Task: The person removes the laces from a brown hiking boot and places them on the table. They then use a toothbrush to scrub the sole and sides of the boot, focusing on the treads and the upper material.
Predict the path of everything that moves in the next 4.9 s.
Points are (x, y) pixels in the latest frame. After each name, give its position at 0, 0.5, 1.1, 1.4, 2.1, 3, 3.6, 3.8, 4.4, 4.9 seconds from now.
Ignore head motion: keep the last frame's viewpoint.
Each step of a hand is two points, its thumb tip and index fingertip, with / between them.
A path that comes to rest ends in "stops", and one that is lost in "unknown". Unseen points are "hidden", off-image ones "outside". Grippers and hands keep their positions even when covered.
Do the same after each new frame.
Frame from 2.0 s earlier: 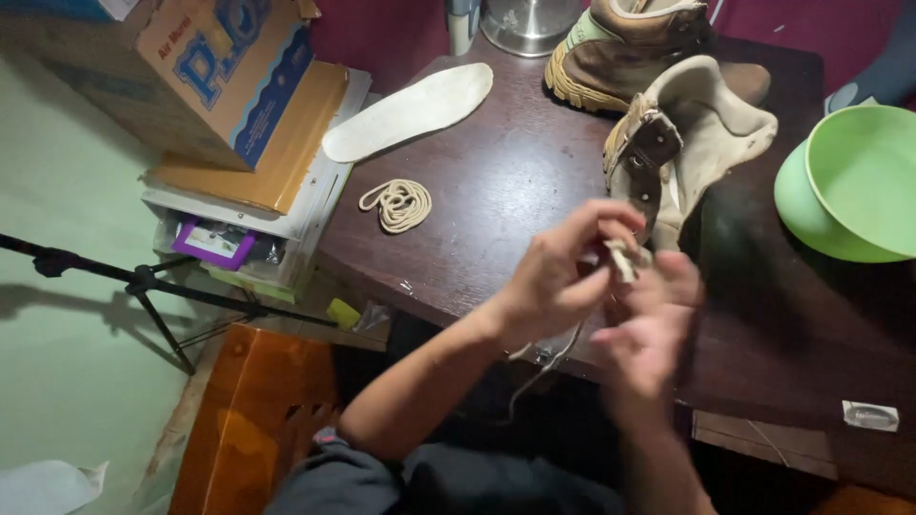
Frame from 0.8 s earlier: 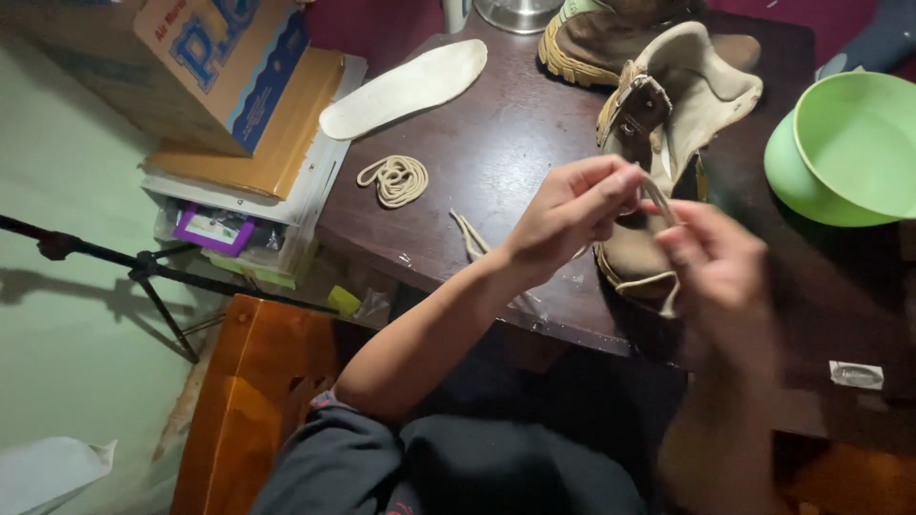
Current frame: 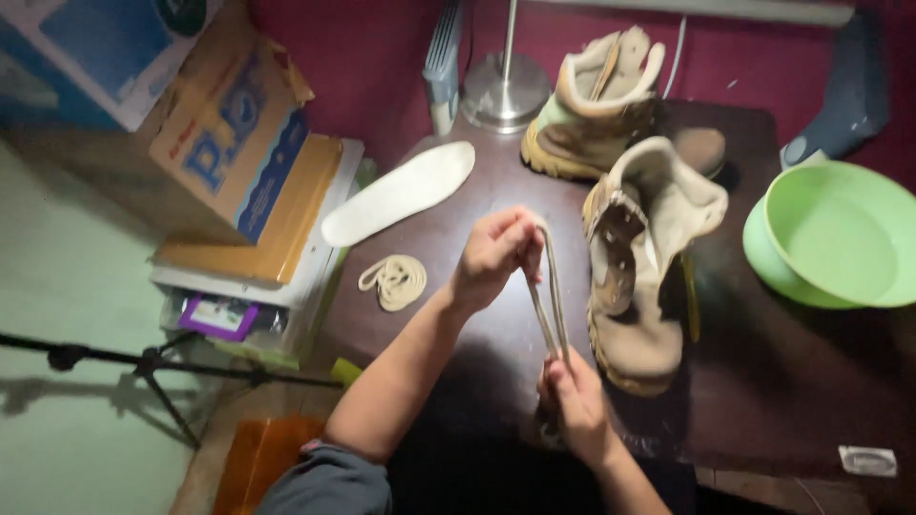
beige shoelace: (551, 308) (543, 304) (547, 326) (543, 337) (534, 350) (539, 367) (549, 369) (544, 358) (497, 240) (453, 249)
left hand: (531, 223)/(540, 244) (500, 251)/(509, 262) (497, 272)/(505, 278) (497, 268)/(506, 274) (495, 256)/(504, 264) (470, 291)/(473, 301) (500, 337)/(512, 330) (550, 310)/(572, 314) (496, 240)/(492, 239) (457, 247)/(433, 233)
right hand: (557, 364)/(546, 373) (557, 354)/(553, 377) (561, 359)/(553, 378) (570, 361)/(553, 386) (567, 368)/(559, 377) (596, 359)/(573, 366) (599, 276)/(580, 293) (575, 262)/(564, 281) (562, 266)/(542, 259) (630, 391)/(614, 382)

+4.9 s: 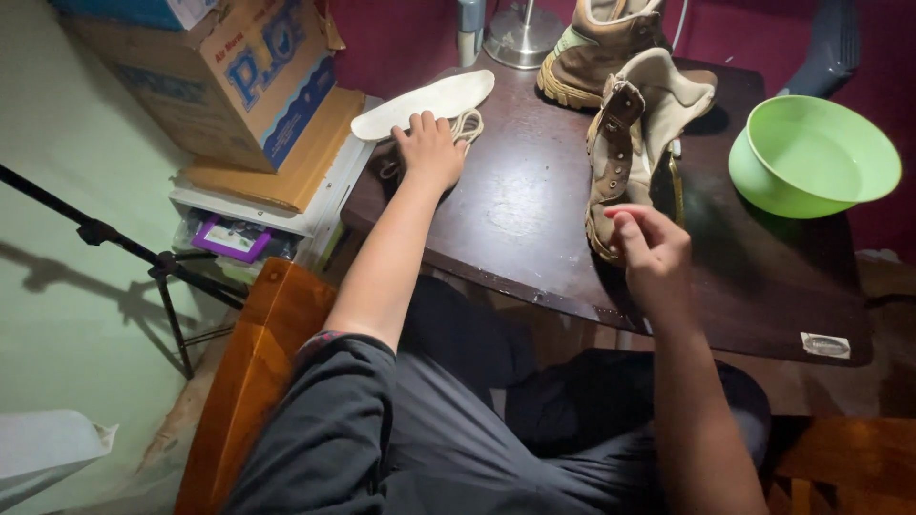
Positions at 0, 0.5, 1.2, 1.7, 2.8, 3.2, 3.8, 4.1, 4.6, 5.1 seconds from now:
beige shoelace: (462, 129) (446, 141) stops
brown hiking boot: (637, 150) (638, 150) (584, 197) (584, 207) (586, 205) (583, 201) (581, 200) (581, 199) (588, 202) (589, 206)
yellow toothbrush: (677, 186) (677, 186) (677, 186) (677, 186) (677, 186) (674, 177) (806, 159) (805, 168) (714, 205) (728, 218)
left hand: (464, 143)/(442, 130) (562, 185)/(546, 158) (527, 196)/(511, 154) (516, 222)/(505, 184) (510, 215)/(511, 203) (508, 211)/(508, 193) (504, 210)/(507, 193) (505, 211)/(509, 190) (504, 209)/(497, 182) (507, 210)/(504, 182)
right hand: (620, 215)/(606, 211) (592, 236)/(614, 213) (650, 261)/(689, 222) (723, 256)/(705, 229) (714, 181)/(708, 194) (676, 206)/(681, 185) (834, 184)/(825, 176) (840, 190)/(821, 188) (715, 245)/(719, 234) (733, 251)/(732, 241)

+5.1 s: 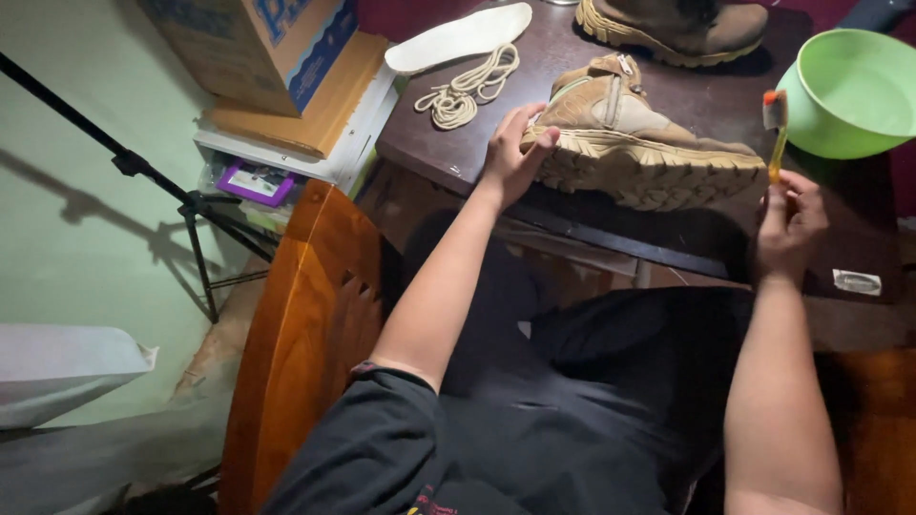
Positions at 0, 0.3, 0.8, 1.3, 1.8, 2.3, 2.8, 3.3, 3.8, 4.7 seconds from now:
yellow toothbrush: (777, 147) (712, 152) (669, 173) (627, 174) (733, 183) (760, 177) (664, 172) (676, 156) (796, 169) (652, 159)
left hand: (554, 130)/(548, 107) (577, 177)/(570, 118) (575, 173)/(567, 117) (573, 174)/(564, 119) (572, 174)/(565, 120) (572, 177)/(561, 118) (570, 179)/(559, 120) (567, 173)/(566, 122) stops
right hand: (779, 183)/(779, 173) (738, 197)/(730, 170) (702, 206)/(688, 164) (660, 193)/(650, 165) (748, 219)/(738, 181) (765, 230)/(757, 198) (682, 215)/(672, 185) (678, 192)/(680, 166) (799, 201)/(801, 181) (662, 191)/(658, 170)

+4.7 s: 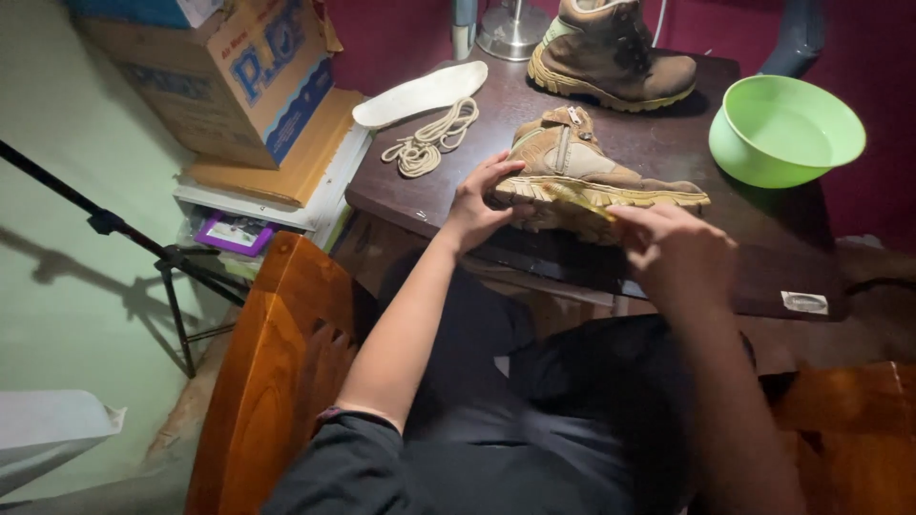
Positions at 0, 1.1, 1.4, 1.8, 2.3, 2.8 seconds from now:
yellow toothbrush: (591, 205) (703, 214) (611, 203) (716, 214) (698, 214) (632, 207)
right hand: (616, 229)/(611, 210) (739, 248)/(731, 221) (647, 240)/(633, 211) (757, 245)/(749, 220) (739, 247)/(728, 219) (660, 240)/(652, 213)

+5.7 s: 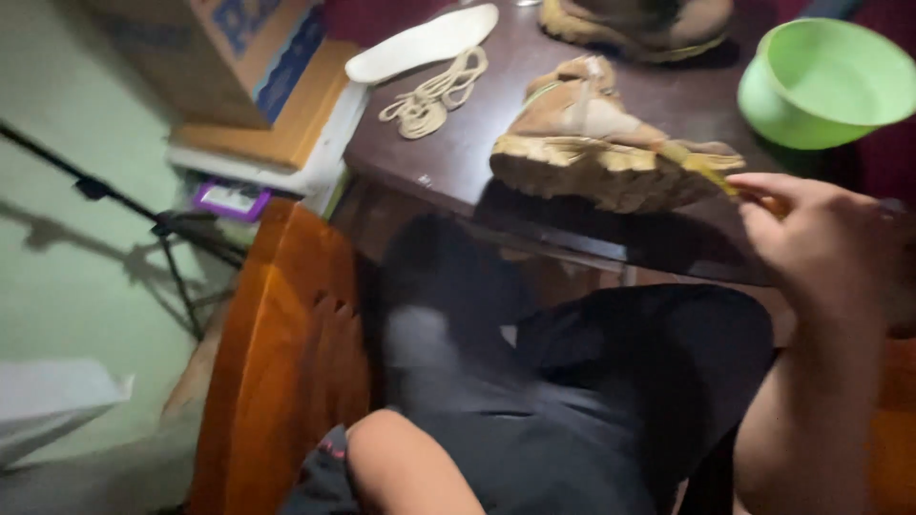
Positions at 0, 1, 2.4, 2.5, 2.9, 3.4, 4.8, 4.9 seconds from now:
yellow toothbrush: (711, 175) (717, 177) (657, 163) (639, 168) (727, 181) (712, 184) (686, 180) (711, 183)
left hand: outside (551, 186)/(535, 125) stops
right hand: (742, 212)/(738, 182) (748, 200)/(743, 175) (691, 198)/(684, 164) (677, 207)/(667, 171) (754, 206)/(751, 178) (748, 213)/(740, 182) (720, 197)/(715, 178) (746, 200)/(740, 183)

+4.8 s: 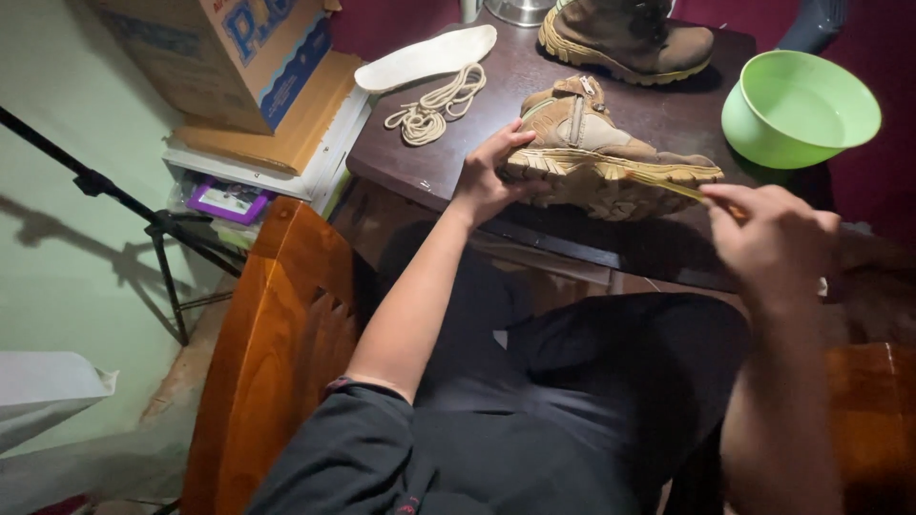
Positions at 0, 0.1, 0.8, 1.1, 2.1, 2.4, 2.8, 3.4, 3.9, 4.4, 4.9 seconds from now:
yellow toothbrush: (678, 189) (701, 192) (743, 185) (646, 172) (634, 167) (718, 180) (640, 175) (638, 167) (680, 164) (728, 184) (654, 171)
right hand: (709, 204)/(705, 187) (733, 208)/(728, 192) (769, 198)/(776, 194) (679, 186)/(686, 180) (665, 177)/(671, 174) (748, 191)/(754, 186) (671, 188)/(674, 181) (671, 178)/(679, 174) (712, 179)/(713, 170) (754, 199)/(760, 195) (683, 184)/(688, 178)

